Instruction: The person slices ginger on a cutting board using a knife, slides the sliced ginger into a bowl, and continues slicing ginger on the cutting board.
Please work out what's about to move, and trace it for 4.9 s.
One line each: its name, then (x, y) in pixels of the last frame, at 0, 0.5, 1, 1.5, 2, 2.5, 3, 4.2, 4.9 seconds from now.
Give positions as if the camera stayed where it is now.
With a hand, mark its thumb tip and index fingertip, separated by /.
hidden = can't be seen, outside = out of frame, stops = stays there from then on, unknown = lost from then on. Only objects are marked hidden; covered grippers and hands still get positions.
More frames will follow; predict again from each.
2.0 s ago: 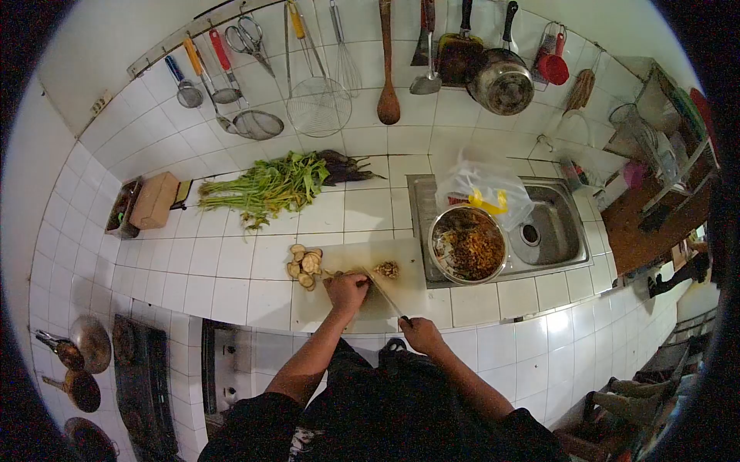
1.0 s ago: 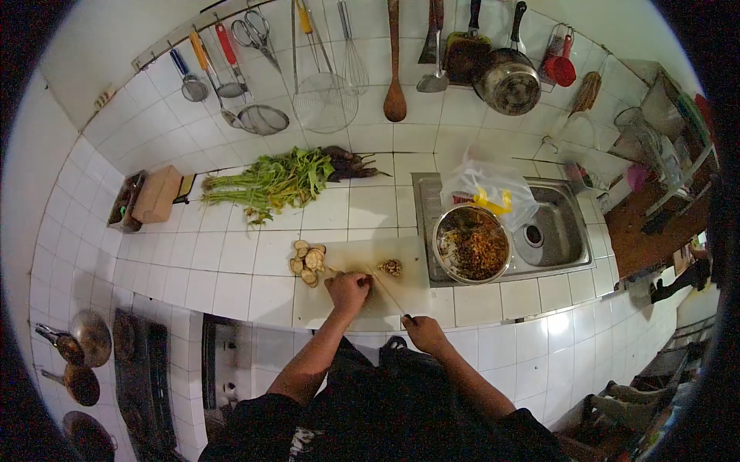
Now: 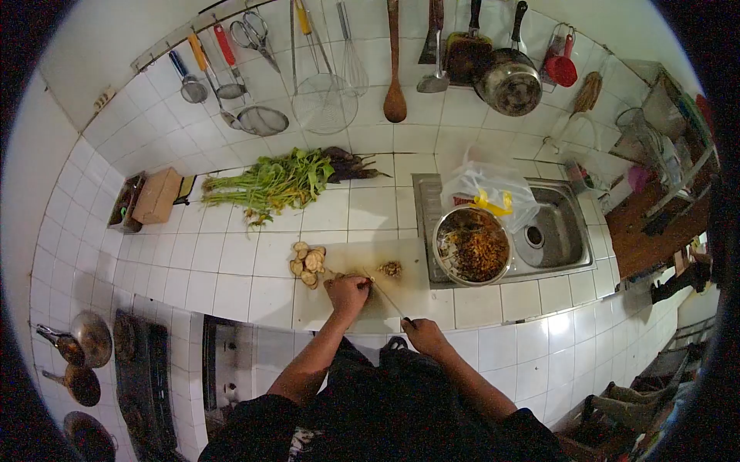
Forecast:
kitchen knife with black handle: (394, 306) (394, 308) (393, 310) (394, 310) (387, 304) (391, 311) (388, 304) (396, 293) (423, 304)
left hand: (366, 286)/(364, 283) (366, 287)/(363, 282) (365, 286)/(362, 282) (365, 288)/(361, 283) (365, 286)/(362, 281) (365, 286)/(361, 282) (364, 285)/(361, 280) (378, 296)/(362, 276) (395, 264)/(367, 236)
right hand: (401, 321)/(409, 330) (401, 322)/(407, 331) (399, 325)/(408, 333) (400, 322)/(406, 334) (393, 321)/(403, 331) (399, 325)/(407, 337) (392, 317)/(402, 327) (406, 318)/(414, 321) (434, 333)/(444, 335)

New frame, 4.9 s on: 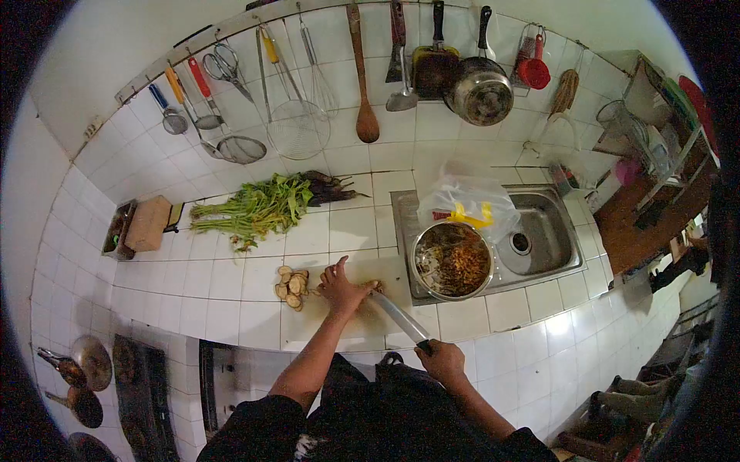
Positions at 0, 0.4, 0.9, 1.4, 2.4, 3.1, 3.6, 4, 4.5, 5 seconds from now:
kitchen knife with black handle: (404, 321) (412, 315) (385, 309) (373, 316) (370, 324) (364, 327) (361, 322) (362, 325) (362, 325) (370, 323)
small piece of ginger: hidden (330, 291) (308, 294) (340, 298) stops
left hand: (375, 284)/(346, 257) (334, 292)/(329, 291) (314, 300)/(308, 292) (340, 301)/(339, 297) stops
right hand: (416, 349)/(427, 350) (421, 342)/(429, 341) (399, 338)/(413, 339) (385, 343)/(396, 346) (377, 340)/(390, 348) (368, 341)/(377, 352) (366, 339)/(375, 345) (368, 340)/(377, 349) stops

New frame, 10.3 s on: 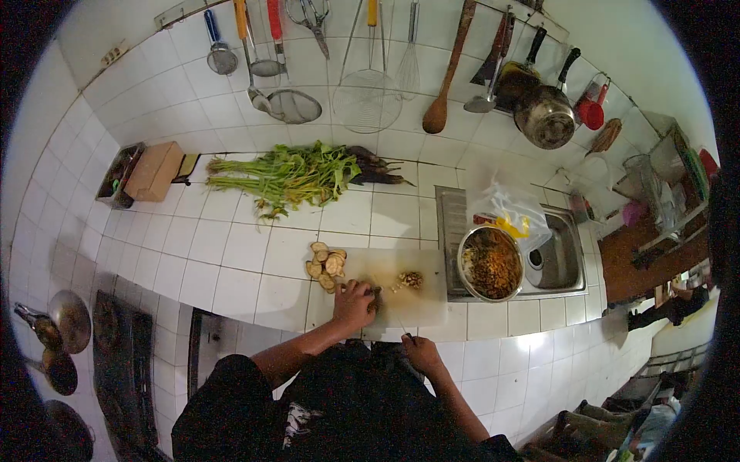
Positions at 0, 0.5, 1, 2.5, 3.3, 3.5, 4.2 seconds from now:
kitchen knife with black handle: (399, 318) (395, 312) (391, 306) (396, 320) (406, 314) (404, 315) (417, 315)
left hand: (372, 310)/(370, 300) (373, 309)/(370, 301) (374, 310)/(370, 300) (371, 318)/(368, 307) (374, 298)/(374, 296) (376, 291)/(375, 290) (373, 302)/(369, 292)
right hand: (402, 336)/(410, 348) (397, 332)/(403, 341) (399, 329)/(404, 336) (399, 336)/(402, 346) (411, 334)/(414, 341) (409, 334)/(413, 343) (421, 332)/(425, 339)

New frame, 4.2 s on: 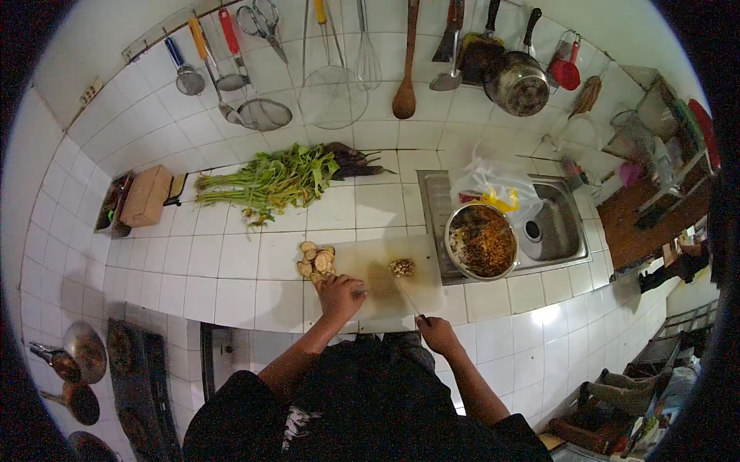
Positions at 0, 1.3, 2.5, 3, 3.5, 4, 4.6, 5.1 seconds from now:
kitchen knife with black handle: (410, 303) (410, 304) (385, 302) (386, 301) (385, 304) (386, 300) (392, 297) (390, 295)
pile of round ginger slices: (316, 262) (316, 262) (301, 261) (300, 261) (300, 257) (292, 254) (299, 251) (299, 251)
left hand: (365, 294)/(360, 285) (353, 278)/(355, 269) (323, 289)/(321, 271) (323, 294)/(323, 281) (323, 271)/(327, 258) (314, 279)/(306, 267) (339, 276)/(331, 267) (328, 295)/(303, 281)
right hand: (416, 319)/(422, 325) (421, 335)/(429, 339) (397, 326)/(407, 331) (398, 327)/(406, 331) (397, 328)/(407, 333) (398, 327)/(407, 330) (406, 320)/(408, 323) (408, 320)/(412, 322)

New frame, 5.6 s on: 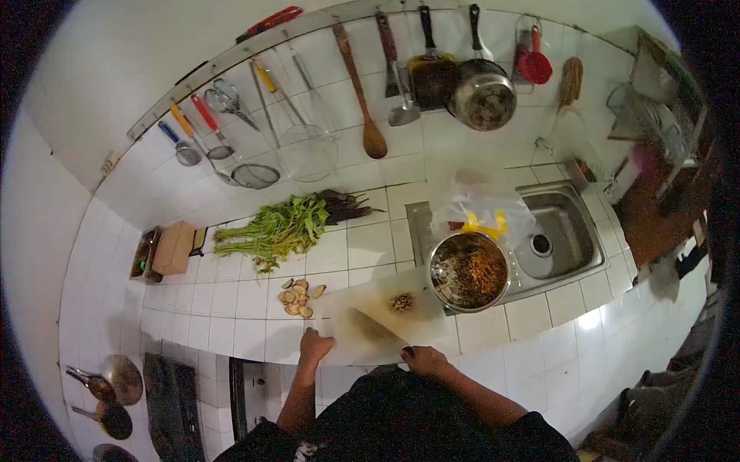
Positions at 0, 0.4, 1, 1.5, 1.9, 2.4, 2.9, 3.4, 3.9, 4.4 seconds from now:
kitchen knife with black handle: (385, 331) (392, 338) (405, 330) (437, 301) (479, 293) (478, 294) (488, 285) (509, 288) (491, 287) (498, 275)
white plastic cutting board: (380, 316) (371, 327) (358, 308) (385, 292) (391, 291) (389, 289) (381, 287) (399, 282) (393, 283) (385, 297)
small pile of chopped ginger: (401, 303) (398, 312) (390, 287) (427, 270) (471, 261) hidden hidden hidden hidden hidden
left hand: (331, 341)/(315, 334) (322, 339)/(320, 329) (294, 334)/(288, 317) (329, 314)/(325, 286) (339, 307)/(334, 291) (336, 303)/(333, 290) (326, 306)/(322, 289) (340, 301)/(337, 285) (330, 304)/(327, 284) (314, 325)/(310, 305)
right hand: (402, 352)/(411, 356) (411, 358)/(417, 356) (430, 360)/(437, 363) (453, 334)/(459, 340) (486, 314)/(484, 322) (484, 317)/(486, 326) (492, 318)/(499, 318) (533, 305)/(530, 304) (506, 324)/(513, 320) (489, 295)/(488, 299)

